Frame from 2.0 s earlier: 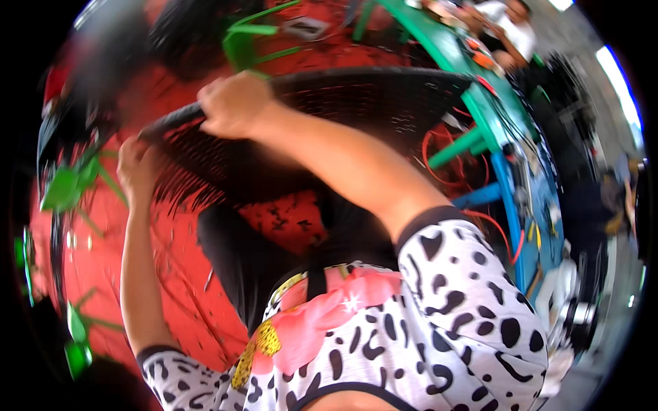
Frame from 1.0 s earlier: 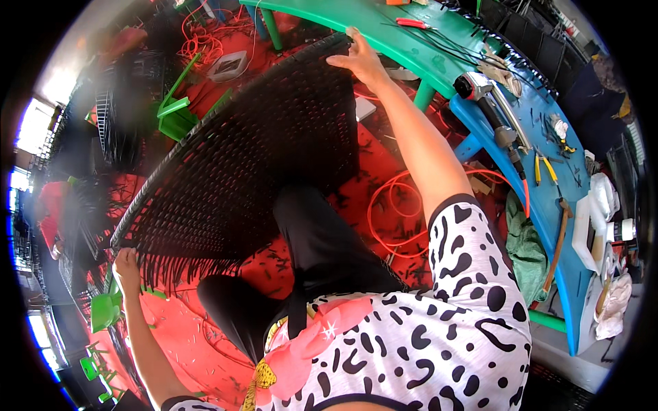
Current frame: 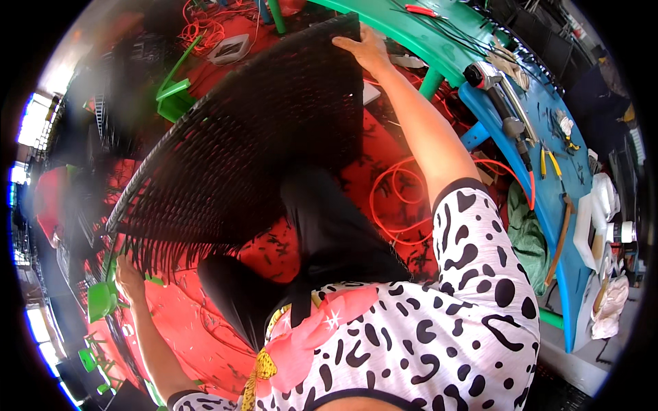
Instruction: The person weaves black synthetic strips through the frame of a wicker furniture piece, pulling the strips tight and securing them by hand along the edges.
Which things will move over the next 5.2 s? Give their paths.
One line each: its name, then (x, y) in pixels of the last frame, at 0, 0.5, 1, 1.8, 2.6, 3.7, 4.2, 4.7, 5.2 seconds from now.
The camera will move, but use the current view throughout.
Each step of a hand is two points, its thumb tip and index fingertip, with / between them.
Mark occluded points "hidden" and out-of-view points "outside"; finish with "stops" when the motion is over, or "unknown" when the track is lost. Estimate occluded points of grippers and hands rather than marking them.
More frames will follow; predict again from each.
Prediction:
black woven wicker panel: (252, 149) (215, 182) (177, 215) (198, 191) (199, 181) (199, 183) (195, 192) (207, 182) (205, 181)
left hand: (126, 258)/(126, 259) (150, 269)/(146, 264) (141, 264)/(135, 260) (133, 222)/(123, 213) (132, 213)/(131, 207) (137, 214)/(123, 211) (120, 222)/(122, 219) (122, 246)/(125, 242) (119, 251)/(122, 249)
right hand: (329, 40)/(344, 28) (258, 159)/(253, 150) (140, 251)/(135, 250) (137, 207)/(138, 203) (131, 212)/(130, 207) (132, 208)/(130, 202) (128, 221)/(117, 215) (164, 155)/(152, 132) (164, 154)/(143, 139)

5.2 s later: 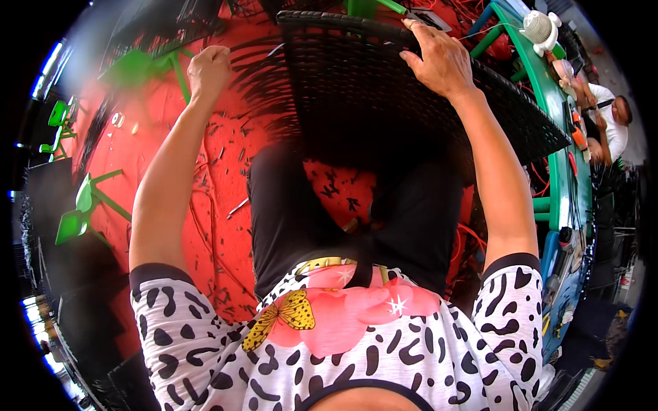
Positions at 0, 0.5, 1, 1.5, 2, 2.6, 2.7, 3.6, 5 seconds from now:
black woven wicker panel: (391, 98) (390, 98) (398, 102) (427, 104) (422, 110) (417, 90) (422, 93) (419, 86) (377, 89)
left hand: (226, 48)/(227, 50) (215, 58)/(210, 56) (334, 20)/outside (343, 32)/(328, 7) (309, 18)/outside (325, 2)/outside (327, 1)/outside outside (326, 28)/outside
right hand: (404, 46)/(407, 16) (402, 48)/(400, 16) (397, 48)/(399, 13) (516, 90)/(528, 81) (494, 73)/(500, 72) (500, 64)/(498, 64) (502, 64)/(500, 62) (501, 63)/(510, 57) (505, 94)/(514, 88)

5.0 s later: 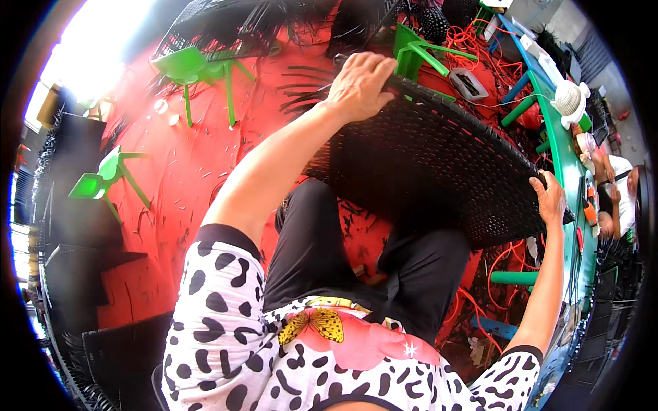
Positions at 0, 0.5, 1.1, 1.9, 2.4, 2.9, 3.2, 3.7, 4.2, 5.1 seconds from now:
black woven wicker panel: (422, 154) (418, 160) (422, 163) (418, 176) (450, 177) (459, 180) (457, 183) stops
left hand: (391, 87)/(391, 57) (343, 70)/(346, 61) (339, 65)/(337, 66) (287, 74)/(291, 74) (288, 48)/(294, 54) (373, 47)/(369, 24) (483, 134)/(472, 111) (480, 126)/(463, 107) (486, 130)/(469, 112) (496, 146)/(478, 124)
right hand: (532, 175)/(540, 170) (533, 178)/(542, 172) (530, 179)/(540, 173) (567, 208)/(576, 205) (574, 207)/(564, 197) (565, 192)/(548, 193) (559, 194)/(544, 175) (547, 194)/(545, 173) (546, 194)/(542, 179) (542, 204)/(541, 187)

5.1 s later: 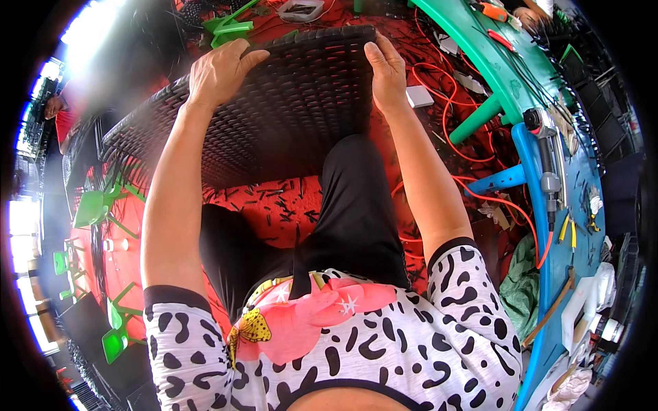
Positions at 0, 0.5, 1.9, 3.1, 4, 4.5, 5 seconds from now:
black woven wicker panel: (267, 113) (265, 113) (229, 127) (230, 135) (265, 114) (257, 117) (244, 121)
left hand: (265, 51)/(242, 52) (265, 52)/(243, 51) (279, 60)/(256, 48) (250, 65)/(232, 54) (248, 55)/(242, 45) (204, 44)/(213, 32) (228, 132)/(226, 108)
right hand: (371, 39)/(360, 26) (370, 42)/(362, 28) (395, 44)/(384, 35) (365, 45)/(357, 41) (371, 45)/(364, 28) (377, 42)/(368, 28) (388, 37)/(378, 26)

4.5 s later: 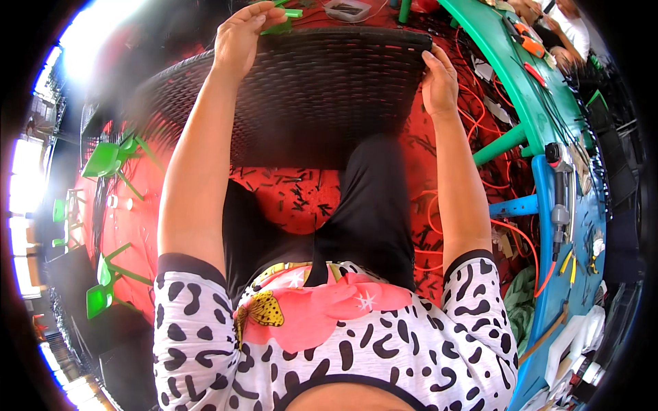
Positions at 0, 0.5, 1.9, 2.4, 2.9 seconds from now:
black woven wicker panel: (298, 98) (284, 99) (282, 97) (299, 98) (299, 95)
left hand: (263, 16)/(273, 7) (266, 105)/(270, 82) (248, 77)/(240, 48) (239, 77)/(237, 50) (236, 78)/(236, 53)
right hand: (425, 51)/(419, 37) (435, 49)/(427, 37) (437, 50)/(429, 38) (432, 42)/(437, 21) (396, 37)/(399, 18)

